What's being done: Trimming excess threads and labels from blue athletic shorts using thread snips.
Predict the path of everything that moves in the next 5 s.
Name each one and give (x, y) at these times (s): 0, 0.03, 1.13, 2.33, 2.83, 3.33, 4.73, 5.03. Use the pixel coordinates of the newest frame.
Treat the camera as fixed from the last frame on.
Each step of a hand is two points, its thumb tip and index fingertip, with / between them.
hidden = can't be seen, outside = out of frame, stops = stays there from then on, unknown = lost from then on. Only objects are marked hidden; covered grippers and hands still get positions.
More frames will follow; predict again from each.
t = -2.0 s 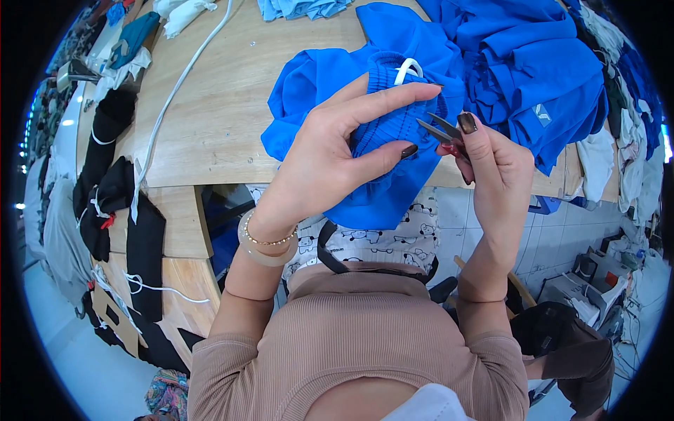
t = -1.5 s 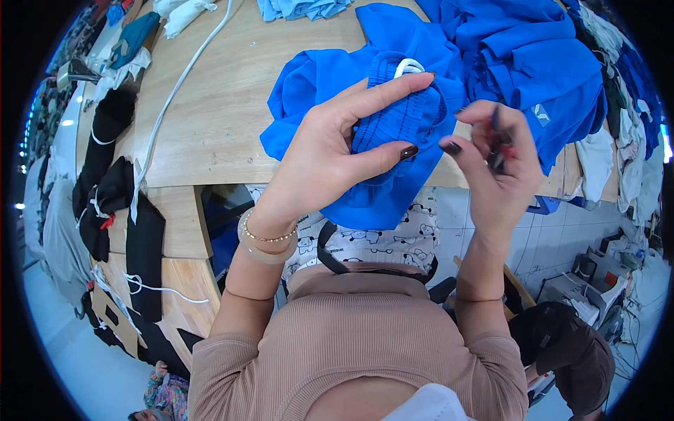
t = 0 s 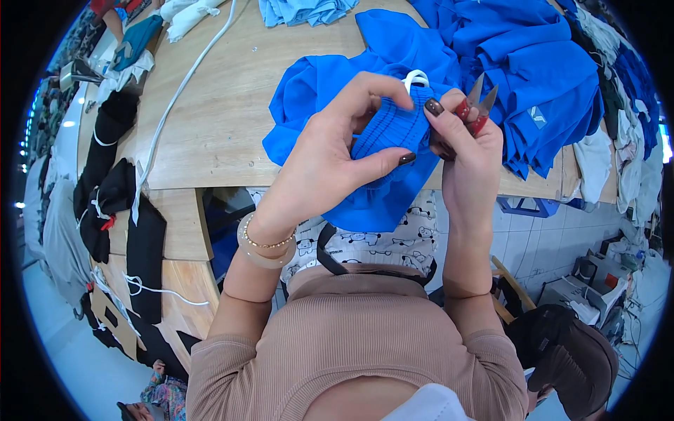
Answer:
red-handled thread snips: (473, 114) (472, 111) (453, 138) (455, 141) (457, 141) (457, 142) (451, 146) (447, 144)
left hand: (403, 153)/(415, 101) (398, 160)/(413, 115) (396, 151)/(425, 110) stops
right hand: (430, 110)/(434, 116) (433, 108)/(435, 112) (442, 141)/(447, 133) (444, 145)/(450, 137) (443, 144)/(450, 136) (442, 142)/(446, 138) (458, 128)/(473, 134) (452, 129)/(469, 137)

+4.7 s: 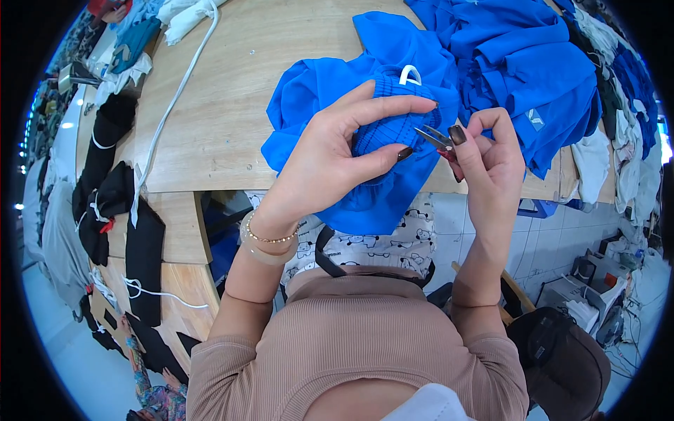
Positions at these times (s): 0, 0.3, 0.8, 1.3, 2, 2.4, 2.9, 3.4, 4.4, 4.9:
right hand: (454, 130)/(469, 136) (448, 132)/(465, 140) (447, 130)/(466, 137) (442, 128)/(464, 131) (456, 140)/(476, 139) (445, 136)/(467, 141) (444, 128)/(460, 130) (447, 129)/(472, 131) (438, 136)/(466, 139) (431, 134)/(460, 132)

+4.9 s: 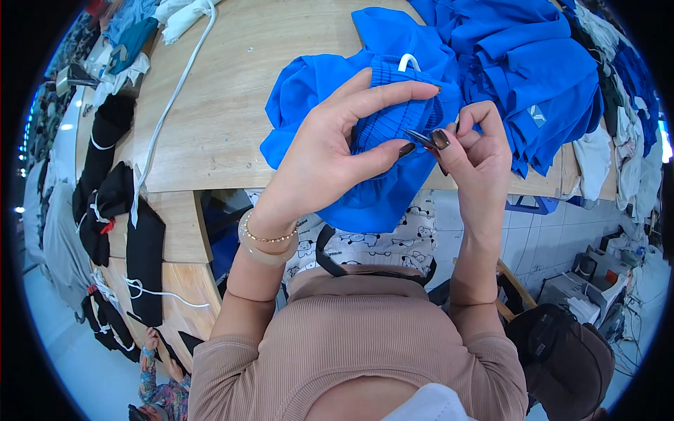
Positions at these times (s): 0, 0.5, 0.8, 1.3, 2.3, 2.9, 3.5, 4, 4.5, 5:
red-handled thread snips: (435, 147) (451, 141) (448, 144) (445, 141) (448, 142) (485, 144) (513, 136) (495, 139) (462, 143) (457, 134)
right hand: (433, 132)/(462, 130) (460, 128)/(455, 139) (443, 136)/(448, 144) (439, 130)/(443, 140) (443, 134)/(449, 145) (440, 136)/(453, 134) (467, 119)/(471, 127) (451, 120)/(458, 124) (432, 130)/(439, 121) (416, 124)/(434, 125)

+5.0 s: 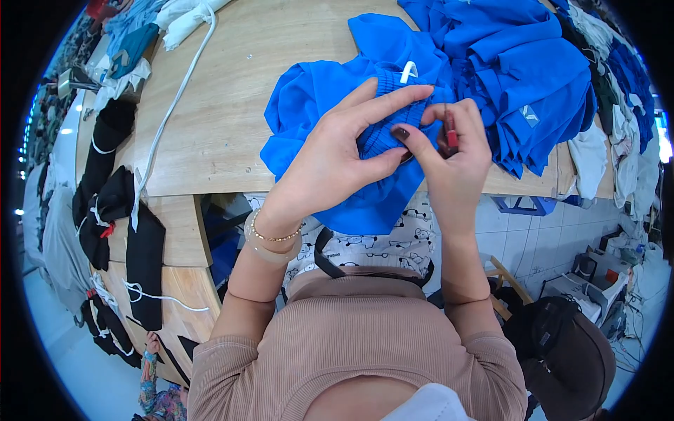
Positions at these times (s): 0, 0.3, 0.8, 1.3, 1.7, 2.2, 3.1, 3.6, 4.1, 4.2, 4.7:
red-handled thread snips: (451, 135) (456, 140) (459, 138) (464, 115) (458, 99) (446, 136) (442, 132) (443, 132) (435, 139) (431, 139) (439, 142)
left hand: (396, 154)/(424, 97) (395, 156)/(422, 95) (392, 151)/(417, 89) (398, 156)/(415, 90) (386, 165)/(412, 124) (383, 157)/(415, 106) (383, 155)/(414, 104) (383, 155)/(416, 104) (383, 158)/(417, 112) (383, 161)/(418, 113) (389, 155)/(422, 109)
right hand: (410, 126)/(428, 126) (423, 124)/(430, 120) (426, 129)/(430, 119) (425, 110)/(424, 111) (428, 94)/(418, 94) (436, 138)/(442, 133) (433, 134)/(438, 129) (431, 135)/(438, 129) (436, 117)/(421, 146) (432, 116)/(417, 147) (442, 121)/(435, 146)

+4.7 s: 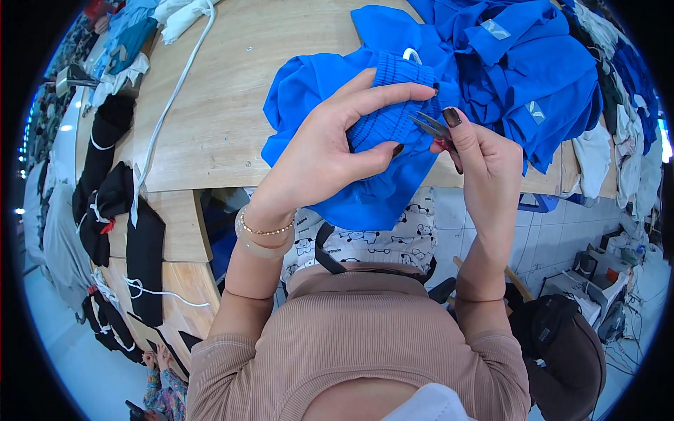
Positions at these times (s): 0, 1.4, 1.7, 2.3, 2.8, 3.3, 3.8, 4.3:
right hand: (447, 117)/(438, 141) (445, 117)/(440, 141) (445, 118)/(440, 140) (440, 121)/(437, 142) (449, 123)/(437, 146) (448, 123)/(442, 151) (447, 123)/(439, 150) (436, 118)/(426, 150)

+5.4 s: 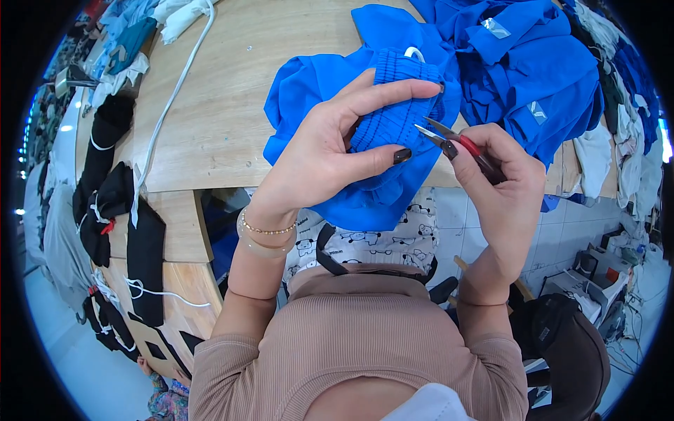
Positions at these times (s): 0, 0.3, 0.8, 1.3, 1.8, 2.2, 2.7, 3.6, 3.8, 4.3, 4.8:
red-handled thread snips: (460, 145) (455, 146) (442, 152) (436, 148) (456, 144) (452, 145) (450, 144) (451, 150) (448, 148) (448, 149) (435, 155)
left hand: (395, 159)/(430, 102) (395, 159)/(430, 106) (395, 158)/(430, 99) (396, 159)/(431, 100) (391, 154)/(423, 93) (395, 152)/(424, 96) (392, 150)/(423, 87) (396, 150)/(428, 86) (397, 151)/(434, 89) (393, 149)/(429, 91) (392, 151)/(428, 92)
right hand: (450, 149)/(459, 149) (447, 150)/(456, 148) (451, 132)/(431, 146) (436, 130)/(423, 146) (456, 131)/(443, 145) (436, 146)/(446, 146) (439, 139)/(438, 143) (436, 151)/(444, 152) (436, 150)/(444, 153) (433, 148)/(442, 150) (442, 136)/(427, 159)

